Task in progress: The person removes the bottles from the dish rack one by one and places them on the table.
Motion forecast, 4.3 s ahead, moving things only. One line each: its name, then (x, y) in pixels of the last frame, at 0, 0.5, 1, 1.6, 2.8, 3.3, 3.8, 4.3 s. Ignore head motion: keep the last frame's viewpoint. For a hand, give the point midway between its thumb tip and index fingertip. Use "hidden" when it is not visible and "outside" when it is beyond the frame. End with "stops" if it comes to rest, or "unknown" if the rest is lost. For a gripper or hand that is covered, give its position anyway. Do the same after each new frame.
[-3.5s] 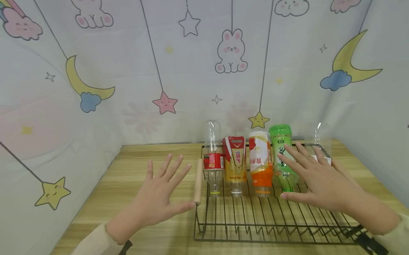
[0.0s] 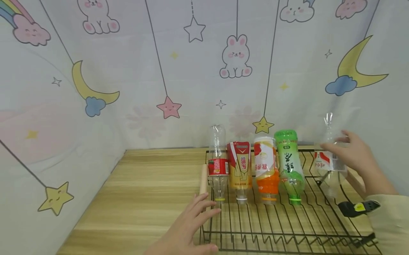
clear bottle with white and red label: (330, 155) (321, 151) (310, 151) (306, 158) (284, 182) (272, 185) (269, 190) (264, 191)
left hand: (217, 224) (217, 223) (216, 224) (212, 216) (230, 176) (237, 177) (239, 176) (236, 171)
right hand: (327, 136) (312, 129) (296, 129) (281, 133) (246, 152) (234, 159) (230, 162) (226, 164)

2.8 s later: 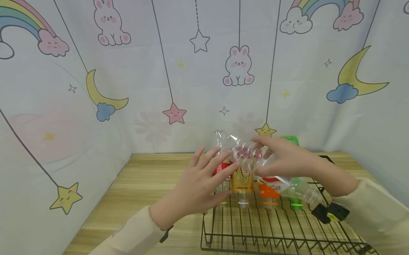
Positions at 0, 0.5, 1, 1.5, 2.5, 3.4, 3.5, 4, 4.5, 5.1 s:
clear bottle with white and red label: (272, 174) (264, 180) (262, 184) (258, 186) (225, 161) (177, 137) (172, 136) (140, 137) (117, 143) (107, 162)
left hand: (231, 177) (237, 178) (239, 178) (237, 173) (216, 158) (167, 142) (162, 141) (136, 143) (117, 151) (108, 166)
right hand: (246, 155) (235, 162) (231, 164) (227, 166) (239, 144) (284, 130) (285, 130) (292, 134) (292, 143) (291, 152)

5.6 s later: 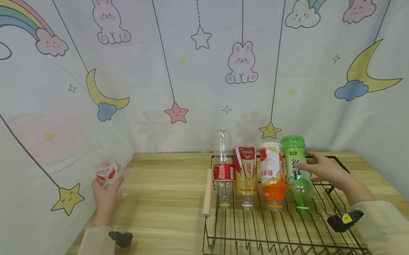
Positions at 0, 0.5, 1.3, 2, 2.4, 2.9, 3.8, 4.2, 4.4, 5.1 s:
green tea bottle: (298, 172) (298, 172) (298, 172) (307, 155) (307, 150) (301, 147) (275, 157) (267, 164) (263, 169) (254, 184)
left hand: (109, 174) (110, 177) (110, 178) (95, 167) (89, 157) (105, 147) (170, 151) (198, 163) (208, 168) (232, 183)
right hand: (295, 157) (294, 159) (293, 160) (303, 144) (303, 139) (294, 135) (265, 146) (256, 155) (251, 160) (239, 173)

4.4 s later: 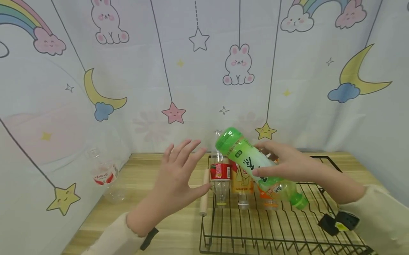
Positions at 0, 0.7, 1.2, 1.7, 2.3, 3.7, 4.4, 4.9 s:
green tea bottle: (259, 167) (250, 182) (246, 186) (244, 188) (244, 190) (230, 177) (200, 154) (186, 145)
left hand: (206, 167) (229, 182) (234, 187) (237, 189) (239, 189) (224, 174) (196, 156) (181, 148)
right hand: (247, 159) (235, 172) (231, 175) (230, 176) (229, 176) (241, 162) (262, 148) (267, 149)

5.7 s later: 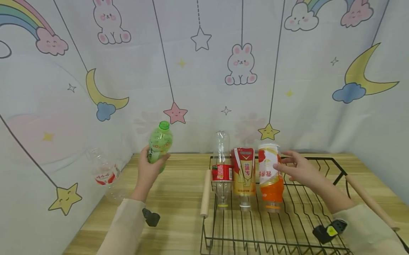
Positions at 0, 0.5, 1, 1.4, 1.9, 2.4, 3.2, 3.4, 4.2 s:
green tea bottle: (160, 145) (148, 152) (144, 156) (143, 158) (143, 161) stops
orange and white bottle: (271, 176) (271, 176) (271, 176) (271, 176) (271, 177) (271, 177) (278, 166) (280, 163) (278, 160)
left hand: (159, 148) (148, 152) (143, 155) (142, 157) (141, 160) (140, 161) (135, 159) (135, 157) (133, 152)
right hand: (272, 157) (271, 163) (270, 165) (270, 166) (268, 168) (269, 168) (276, 158) (278, 155) (277, 152)

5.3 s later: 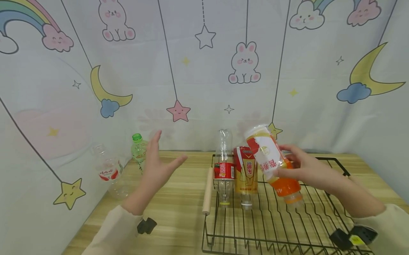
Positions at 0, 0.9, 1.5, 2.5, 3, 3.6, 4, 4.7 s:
orange and white bottle: (273, 164) (265, 175) (260, 187) (247, 194) (244, 196) (238, 189) (231, 184) (219, 165)
left hand: (170, 142) (214, 163) (234, 185) (243, 196) (241, 198) (234, 191) (228, 185) (210, 166)
right hand: (271, 156) (258, 166) (250, 178) (238, 186) (235, 188) (239, 176) (245, 167) (252, 158)

